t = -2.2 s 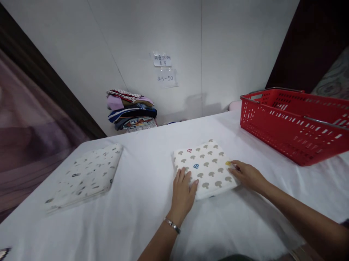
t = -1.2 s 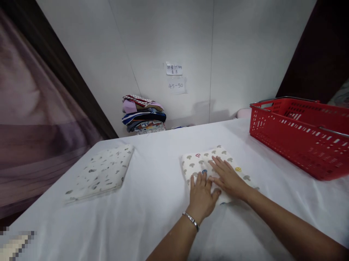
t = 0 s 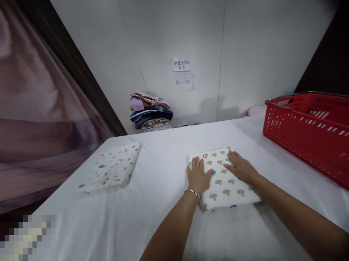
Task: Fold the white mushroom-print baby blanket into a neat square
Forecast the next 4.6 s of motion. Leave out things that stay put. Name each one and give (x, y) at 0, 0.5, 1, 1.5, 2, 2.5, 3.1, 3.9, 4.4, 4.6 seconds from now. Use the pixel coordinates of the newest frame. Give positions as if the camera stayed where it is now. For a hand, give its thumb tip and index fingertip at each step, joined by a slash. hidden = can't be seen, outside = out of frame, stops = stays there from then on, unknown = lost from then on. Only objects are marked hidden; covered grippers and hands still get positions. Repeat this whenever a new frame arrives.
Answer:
white mushroom-print baby blanket: (222, 176) (223, 175) (200, 183) (201, 184) (198, 183) (199, 183) (193, 180) (181, 178) stops
left hand: (212, 170)/(203, 159) (209, 189)/(194, 175) (165, 166)/(162, 163) (167, 180)/(164, 169) (162, 175)/(166, 168) (161, 178)/(164, 171) (171, 176)/(163, 165) (205, 190)/(206, 187) (205, 196)/(205, 194) (209, 203)/(209, 189)
right hand: (225, 165)/(226, 155) (236, 165)/(234, 155) (217, 209)/(216, 191) (211, 228)/(197, 209) (207, 227)/(196, 211) (205, 224)/(195, 210) (195, 230)/(183, 212) (214, 193)/(212, 190) (212, 194)/(215, 197) (212, 194)/(215, 196)

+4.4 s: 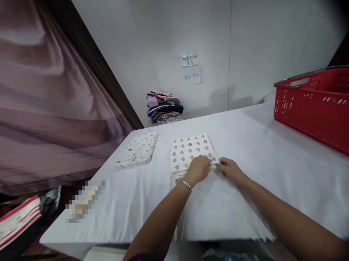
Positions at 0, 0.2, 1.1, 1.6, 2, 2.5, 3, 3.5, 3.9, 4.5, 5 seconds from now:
left hand: (210, 166)/(211, 165) (214, 171)/(214, 161) (214, 168)/(214, 161) (195, 159)/(191, 153) (177, 153)/(170, 152) (176, 152)/(172, 152) (177, 153)/(172, 151) (177, 149)/(173, 147) (169, 146)/(171, 149) (177, 147)/(174, 141) (185, 150)/(178, 144)
right hand: (216, 165)/(220, 168) (216, 164)/(219, 167) (217, 161)/(216, 158) (217, 159)/(214, 159) (217, 158)/(218, 154) (216, 162)/(214, 158) (206, 139)/(204, 131) (208, 134)/(205, 134) (186, 132)/(183, 129) (186, 142)/(187, 137) (173, 141)/(174, 136)

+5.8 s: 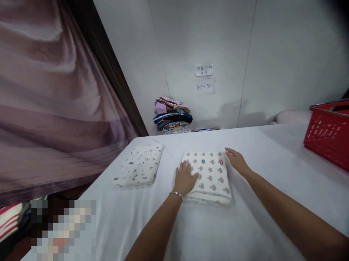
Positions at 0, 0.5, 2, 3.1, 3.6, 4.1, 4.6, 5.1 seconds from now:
left hand: (196, 174)/(189, 164) (228, 165)/(221, 155) (213, 154)/(215, 158) (212, 152)/(211, 152) (212, 152)/(211, 151) (213, 151)/(211, 153) (214, 150)/(211, 151) (211, 149)/(210, 153)
right hand: (225, 153)/(223, 149) (226, 160)/(223, 154) (222, 154)/(222, 151) (223, 155)/(221, 154) (222, 156)/(220, 156) (222, 155)/(220, 156) (225, 155)/(222, 156) (225, 153)/(221, 152)

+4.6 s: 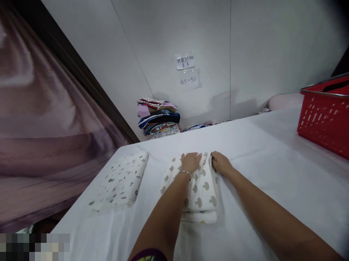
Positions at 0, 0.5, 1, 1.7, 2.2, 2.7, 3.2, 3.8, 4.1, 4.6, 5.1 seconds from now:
left hand: (201, 154)/(199, 155) (197, 153)/(198, 156) (195, 153)/(197, 156) (213, 165)/(209, 154) (216, 165)/(209, 158) (207, 162)/(206, 162) (209, 158)/(207, 163) (190, 160)/(186, 155) (195, 169)/(192, 161) (206, 193)/(205, 177) (220, 189)/(212, 174)

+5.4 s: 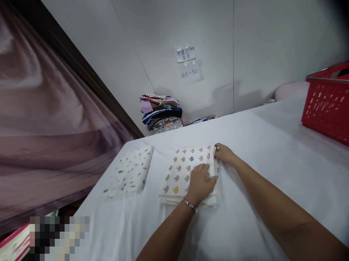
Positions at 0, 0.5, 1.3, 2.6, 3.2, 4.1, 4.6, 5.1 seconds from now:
left hand: (216, 177)/(211, 166) (213, 172)/(210, 163) (210, 168)/(208, 164) (205, 167)/(206, 165) (199, 157)/(198, 157) (211, 172)/(210, 167) (221, 198)/(208, 173) (215, 200)/(208, 178)
right hand: (214, 154)/(213, 149) (213, 156)/(212, 149) (213, 156)/(212, 150) (209, 160)/(215, 162) (211, 160)/(216, 159) (210, 168)/(216, 169) (209, 166)/(211, 165) (211, 170)/(212, 170)

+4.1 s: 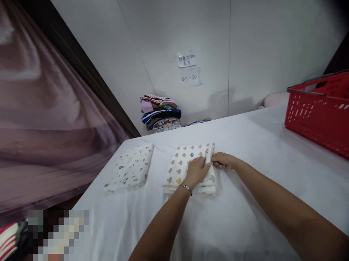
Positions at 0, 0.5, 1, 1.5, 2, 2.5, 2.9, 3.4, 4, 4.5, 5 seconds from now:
left hand: (211, 164)/(209, 161) (219, 184)/(208, 165) (214, 187)/(207, 170) (199, 185)/(204, 175) (196, 182)/(202, 173) (195, 186)/(203, 178) (193, 186)/(201, 179) (191, 186)/(198, 180) (182, 187)/(186, 184) (169, 188)/(175, 182) (176, 186)/(179, 182)
right hand: (209, 162)/(214, 162) (208, 160)/(210, 160) (209, 164)/(211, 164) (209, 165)/(214, 167) (208, 169)/(218, 170) (209, 171)/(217, 171) (210, 171)/(218, 171) (212, 172)/(217, 173) (211, 179)/(208, 175) (203, 196)/(200, 194) (198, 188)/(200, 193)

